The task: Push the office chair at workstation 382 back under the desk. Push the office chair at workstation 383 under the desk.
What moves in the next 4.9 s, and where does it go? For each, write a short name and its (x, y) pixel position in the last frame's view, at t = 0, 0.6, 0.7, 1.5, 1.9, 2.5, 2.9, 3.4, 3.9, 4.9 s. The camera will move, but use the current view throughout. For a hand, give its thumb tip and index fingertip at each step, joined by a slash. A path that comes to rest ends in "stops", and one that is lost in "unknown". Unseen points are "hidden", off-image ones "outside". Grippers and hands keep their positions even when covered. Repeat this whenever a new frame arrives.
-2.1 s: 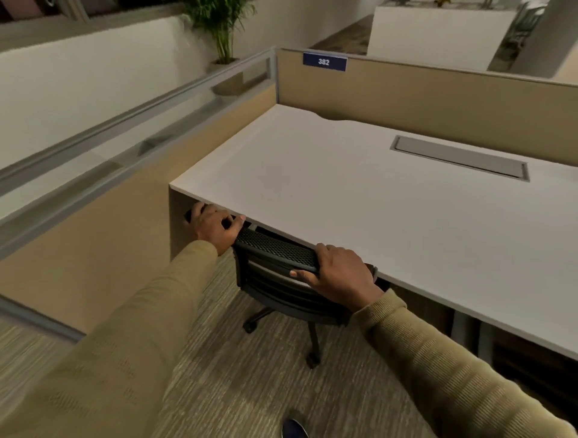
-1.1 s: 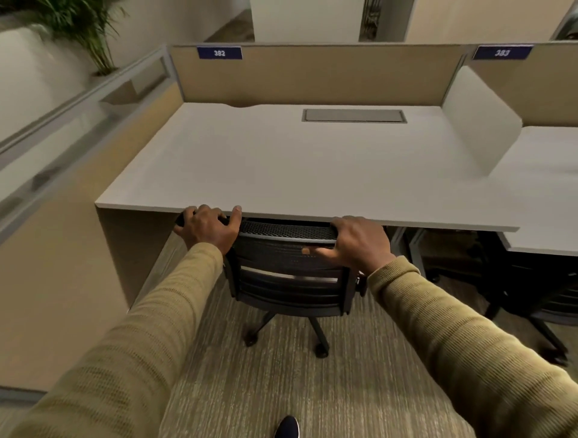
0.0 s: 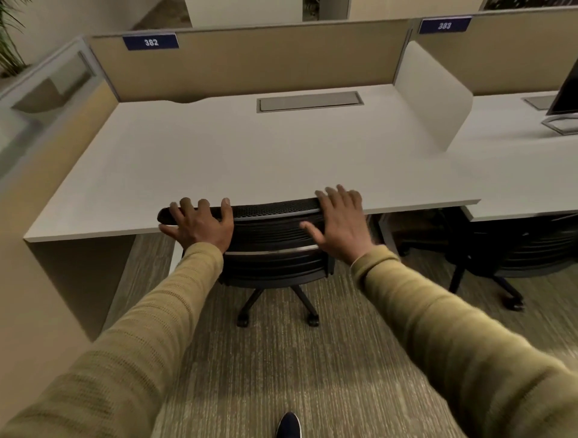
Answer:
black mesh office chair: (269, 249) (249, 255) stops
black mesh office chair: (524, 246) (524, 246) (524, 246) (524, 246) (524, 246) outside outside outside outside (576, 242)
left hand: (228, 204)/(211, 212) (420, 277)/(384, 240) (462, 282)/(425, 243) outside outside outside outside outside outside outside
right hand: (305, 228)/(322, 193) (474, 298)/(484, 252) (517, 303)/(525, 256) outside outside outside outside outside outside outside

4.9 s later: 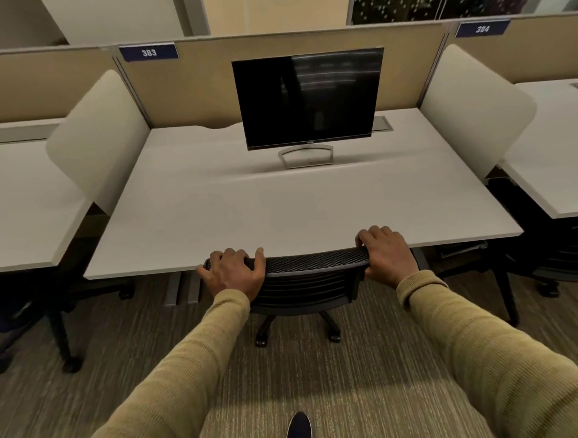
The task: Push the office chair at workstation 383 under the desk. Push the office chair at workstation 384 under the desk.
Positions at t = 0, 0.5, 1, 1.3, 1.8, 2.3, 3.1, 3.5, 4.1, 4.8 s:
black mesh office chair: (303, 285) (292, 279) stops
black mesh office chair: (546, 253) (546, 253) (546, 253) (546, 253) (546, 253) (546, 253) outside outside outside outside
left hand: (259, 250)/(249, 269) (278, 275)/(252, 258) (470, 387)/(425, 340) outside/(536, 339) outside outside outside outside outside outside
right hand: (366, 268)/(362, 247) (370, 318)/(379, 268) outside outside outside outside outside outside outside outside

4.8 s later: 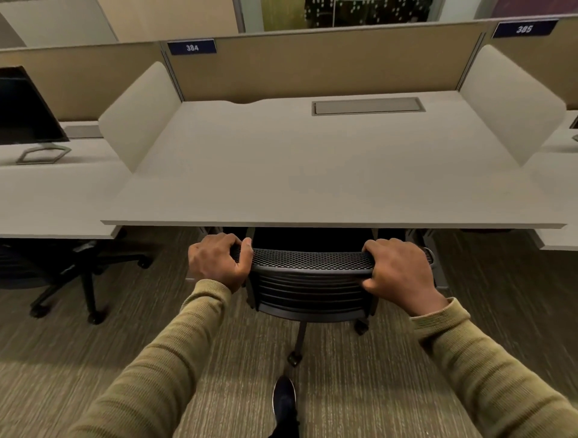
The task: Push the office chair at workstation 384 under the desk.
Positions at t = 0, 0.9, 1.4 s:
black mesh office chair: (309, 284) (332, 252) (332, 265)
left hand: (245, 238)/(240, 251) (285, 205)/(274, 218) (265, 279)/(247, 246)
right hand: (366, 278)/(370, 259) (386, 233)/(389, 211) (319, 287)/(335, 237)

